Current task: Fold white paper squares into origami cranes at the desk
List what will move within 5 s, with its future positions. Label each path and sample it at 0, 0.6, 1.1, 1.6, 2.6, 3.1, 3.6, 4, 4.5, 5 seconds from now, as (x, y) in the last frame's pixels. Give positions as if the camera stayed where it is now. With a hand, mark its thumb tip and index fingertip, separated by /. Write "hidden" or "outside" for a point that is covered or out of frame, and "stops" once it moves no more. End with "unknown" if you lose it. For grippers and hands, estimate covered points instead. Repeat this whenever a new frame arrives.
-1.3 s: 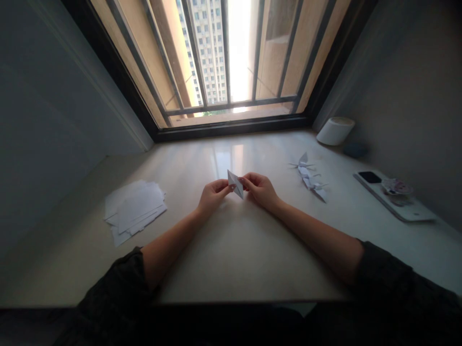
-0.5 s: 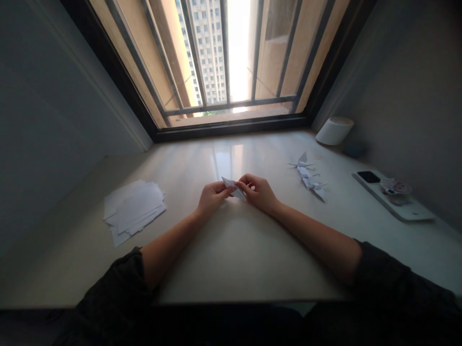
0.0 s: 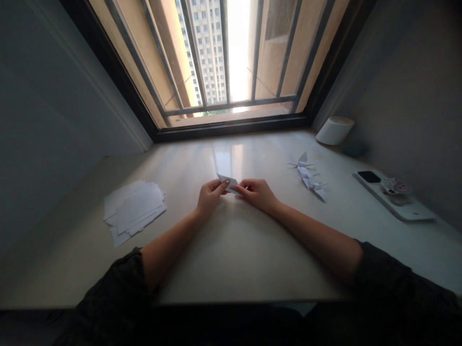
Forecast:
left hand: (230, 181)/(233, 186) (231, 181)/(232, 182) (227, 178)/(229, 180) (223, 176)/(226, 176) (208, 169)/(216, 171) (223, 176)/(227, 175) (220, 174)/(223, 176) (217, 173)/(220, 176) stops
right hand: (233, 188)/(240, 196) (233, 191)/(238, 198) (232, 192)/(235, 197) (232, 192)/(235, 197) (233, 195)/(237, 200) (233, 191)/(237, 197) (233, 194)/(237, 200) (231, 194)/(235, 200) (231, 198)/(234, 201) (231, 202)/(238, 205)

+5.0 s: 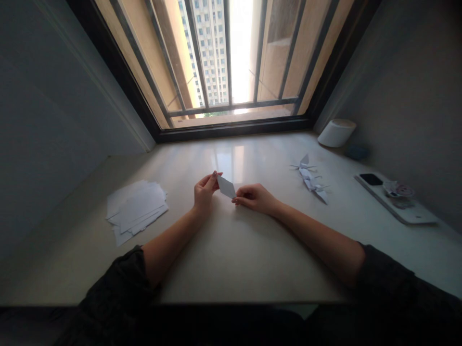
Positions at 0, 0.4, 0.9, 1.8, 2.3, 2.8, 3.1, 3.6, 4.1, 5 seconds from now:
folded white origami paper: (226, 186) (228, 188) (239, 174) (232, 180) stops
left hand: (217, 173)/(221, 175) (220, 174)/(223, 177) (233, 182)/(235, 177) (230, 179)/(235, 186) (229, 178)/(234, 183) (229, 178)/(234, 184) (229, 178)/(233, 183) (229, 178)/(233, 179) (234, 183)/(229, 171) (235, 184)/(231, 174)
right hand: (233, 202)/(240, 205) (233, 197)/(237, 203) (245, 180)/(240, 172) (236, 193)/(235, 182) (241, 186)/(238, 182) (242, 188)/(234, 190) (242, 188)/(232, 192) (239, 188)/(233, 188) (238, 189)/(236, 189) (240, 183)/(241, 188)

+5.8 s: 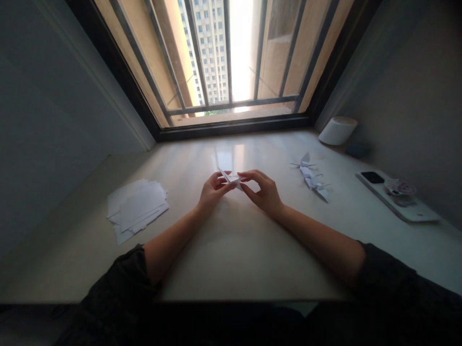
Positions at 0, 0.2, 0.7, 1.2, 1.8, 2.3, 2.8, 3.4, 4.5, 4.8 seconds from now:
left hand: (235, 184)/(231, 174) (238, 188)/(235, 177) (239, 189)/(237, 181) (243, 194)/(241, 189) (241, 190)/(241, 184) (240, 188)/(238, 176) (237, 186)/(237, 178) (237, 188)/(240, 178) (237, 186)/(237, 188) (233, 183)/(237, 182)

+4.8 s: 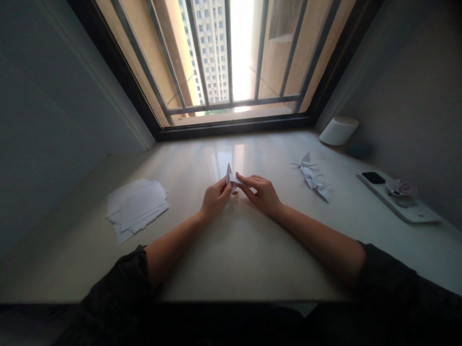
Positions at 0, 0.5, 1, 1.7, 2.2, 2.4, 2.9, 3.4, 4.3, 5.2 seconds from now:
folded white origami paper: (232, 177) (230, 177) (235, 180) (239, 182) (240, 182) (240, 182) (241, 182) (241, 181) (240, 180) (238, 183)
left hand: (234, 183)/(238, 182) (230, 180)/(235, 181) (235, 182)/(234, 174) (236, 187)/(237, 178) (240, 190)/(237, 177) stops

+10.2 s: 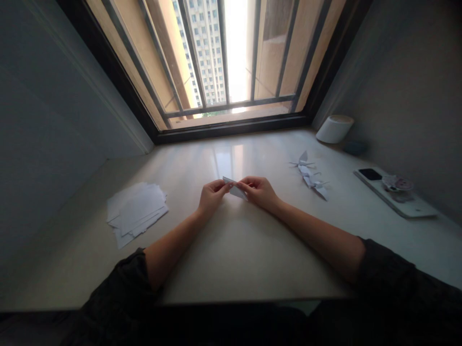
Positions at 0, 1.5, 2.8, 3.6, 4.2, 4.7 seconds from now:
folded white origami paper: (235, 187) (235, 192) (236, 184) (236, 188) (233, 187) (236, 176)
left hand: (234, 184)/(232, 190) (231, 181)/(233, 189) (233, 183)/(233, 191) (233, 183)/(232, 189) (228, 177)/(228, 190) (230, 174)/(232, 182)
right hand: (237, 184)/(237, 190) (236, 186)/(238, 193) (235, 188)/(239, 196) (234, 191)/(248, 199) (232, 192)/(242, 199) (235, 178)/(236, 187)

